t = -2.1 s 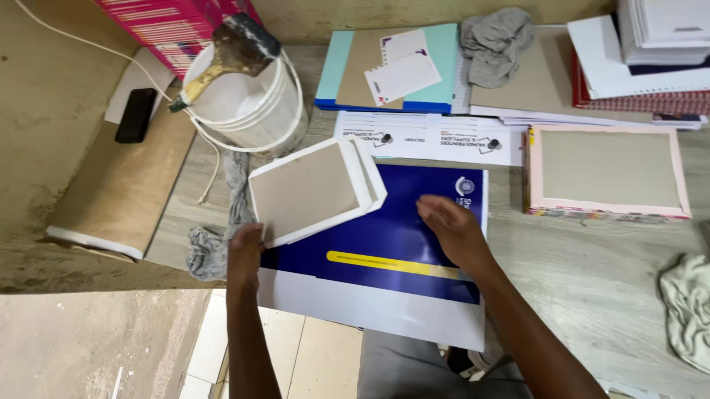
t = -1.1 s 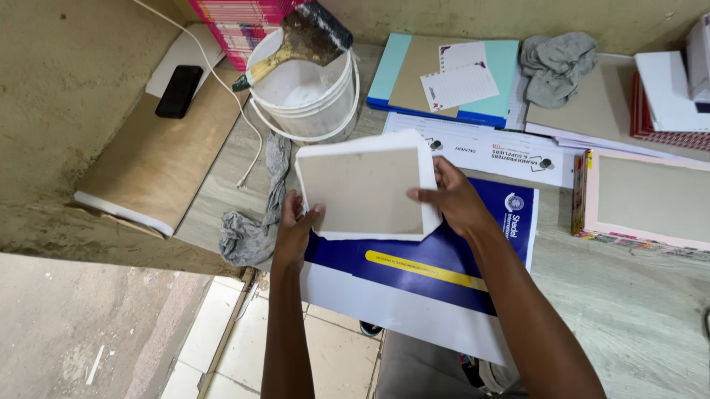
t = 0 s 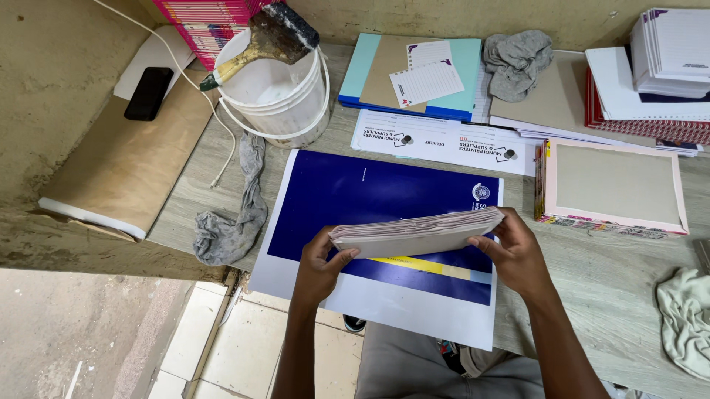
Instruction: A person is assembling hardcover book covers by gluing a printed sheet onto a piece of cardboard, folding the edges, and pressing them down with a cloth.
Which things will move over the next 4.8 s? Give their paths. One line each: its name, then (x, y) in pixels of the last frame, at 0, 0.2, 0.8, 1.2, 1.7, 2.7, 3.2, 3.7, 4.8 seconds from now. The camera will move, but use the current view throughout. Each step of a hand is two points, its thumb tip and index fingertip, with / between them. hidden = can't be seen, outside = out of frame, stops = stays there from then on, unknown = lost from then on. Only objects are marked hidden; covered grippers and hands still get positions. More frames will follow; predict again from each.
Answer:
stack of grey boards with white paper borders: (416, 234) (421, 240) (423, 259) stops
wide glue brush with wooden handle: (266, 44) (266, 44) (266, 44) (266, 44) (265, 33) (254, 65) (254, 64) stops
left hand: (356, 249)/(355, 230) (362, 256)/(358, 235) (377, 238)/(363, 222) (271, 121)/(243, 124) (196, 62)/(201, 55) (219, 2)/(213, 9) (227, 14)/(226, 8) (217, 4)/(220, 4) (186, 25)/(191, 24)
right hand: (475, 240)/(478, 215) (480, 245)/(484, 220) (478, 249)/(485, 246) (478, 247)/(486, 245) (473, 249)/(490, 235) stops

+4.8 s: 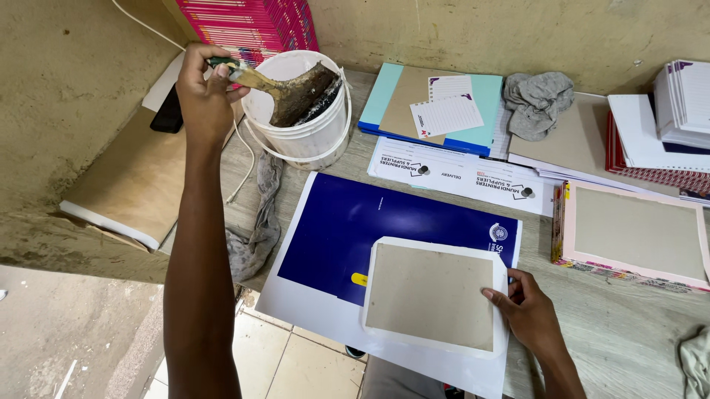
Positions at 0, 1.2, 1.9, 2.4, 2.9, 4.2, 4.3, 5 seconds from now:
wide glue brush with wooden handle: (286, 91) (308, 59) (276, 103) (297, 115) (304, 94) (350, 144) (383, 176) (575, 318)
left hand: (223, 60)/(228, 58) (229, 46)/(232, 39) (201, 110)/(201, 116) (230, 142)/(245, 133) (234, 139)/(250, 127) (246, 173)/(266, 161) (277, 183)/(302, 178) (460, 319)/(463, 271)
right hand: (487, 289)/(502, 275) (488, 290)/(502, 274) (487, 291)/(502, 273) (486, 290)/(503, 274) (487, 290)/(503, 274) (517, 287)/(531, 276) (563, 293)/(578, 275) (548, 323)/(548, 333)

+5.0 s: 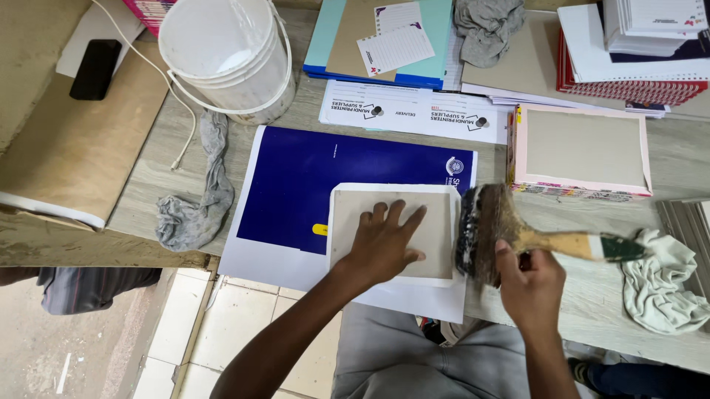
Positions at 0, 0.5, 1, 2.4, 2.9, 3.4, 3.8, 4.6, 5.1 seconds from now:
wide glue brush with wooden handle: (527, 238) (506, 204) (499, 196) (454, 163) (388, 159) (551, 267) (375, 313) (322, 312) (359, 311)
left hand: (421, 255)/(421, 208) (419, 259)/(419, 220) (420, 262)/(419, 218) (420, 262)/(421, 229) (419, 262)/(421, 228) (401, 239)/(409, 222) (379, 223)/(397, 217) (377, 222)/(396, 218) (375, 216)/(396, 220)
right hand: (503, 246)/(504, 256) (485, 214)/(505, 237) (481, 208)/(484, 210) (459, 174)/(474, 184) (393, 171)/(400, 171) (549, 278)/(546, 263) (397, 319)/(370, 291) (358, 323)/(321, 290) (390, 333)/(356, 291)

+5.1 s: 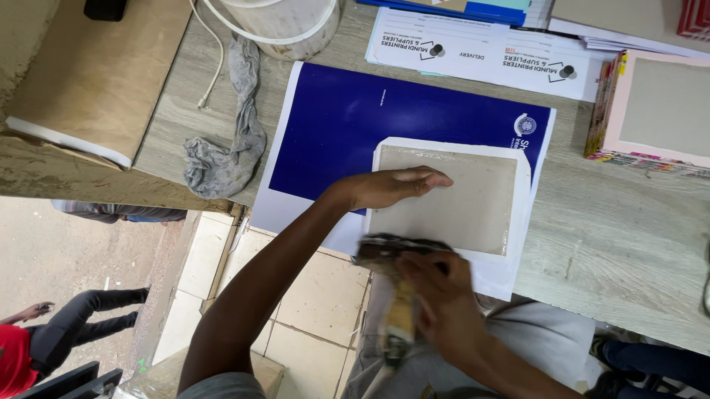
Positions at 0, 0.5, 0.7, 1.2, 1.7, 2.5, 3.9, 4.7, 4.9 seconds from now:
wide glue brush with wooden handle: (402, 279) (549, 304) (447, 291) (568, 301) (494, 301) (381, 209) (408, 91) outside outside
left hand: (435, 178)/(450, 184) (434, 184)/(448, 187) (436, 183)/(450, 186) (435, 195)/(448, 191) (446, 200)/(452, 189) (516, 235)/(494, 216) (523, 250)/(467, 198) (527, 249)/(473, 194) (502, 244)/(462, 193)
right hand: (432, 305)/(401, 259) (541, 309)/(544, 275) (451, 290)/(445, 264) (592, 330)/(555, 279) (498, 301)/(487, 275) (382, 218)/(371, 223) (411, 94)/(396, 84) outside outside

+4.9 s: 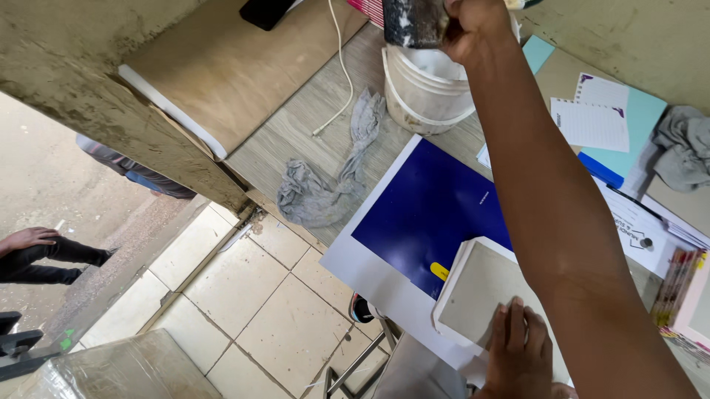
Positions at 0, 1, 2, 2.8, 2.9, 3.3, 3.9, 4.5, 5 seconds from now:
stack of grey boards with white paper borders: (499, 299) (499, 299) (550, 335) (518, 326) (512, 314) (509, 296) (512, 285) stops
single grey cover board with printed paper: (499, 299) (499, 299) (536, 338) outside outside outside outside outside outside
wide glue brush with wooden handle: (427, 22) (423, 8) (423, 8) (423, 8) (423, 8) (423, 8) (423, 8) (423, 8) hidden
left hand: (581, 389)/(537, 317) (519, 378)/(554, 340) outside outside/(567, 382) (523, 398)/(555, 367) (514, 364)/(550, 336) outside (632, 377)/(651, 365) outside
right hand: (448, 7)/outside outside (616, 362)/(600, 344) outside outside outside outside outside outside

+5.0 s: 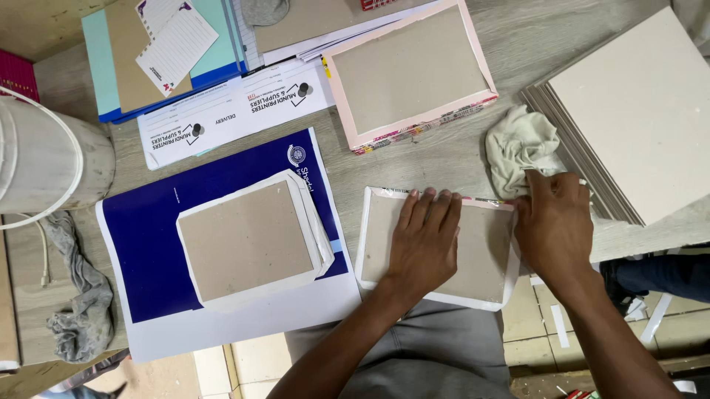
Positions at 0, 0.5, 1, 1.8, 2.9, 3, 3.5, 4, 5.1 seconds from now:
single grey cover board with printed paper: (438, 247) (437, 241) (435, 241) (430, 234) (437, 248) (438, 250) (436, 251) (432, 267) (451, 217)
crumpled pale green cloth: (524, 150) (453, 173) (474, 164) (383, 169) (510, 177) (507, 144) (509, 132) stops
left hand: (457, 227)/(460, 197) (453, 223)/(450, 213) (449, 222)/(441, 201) (438, 226)/(412, 214) (426, 223)/(401, 210) (429, 229)/(407, 214) (428, 310)/(435, 308) (419, 303)/(421, 305) (410, 186)/(408, 164)
right hand: (520, 203)/(532, 177) (483, 203)/(475, 204) (504, 196)/(505, 206) (396, 189)/(391, 199) (560, 196)/(540, 195) (560, 161)/(550, 139) (533, 164)/(581, 122) (501, 184)/(562, 112) (478, 203)/(499, 169)

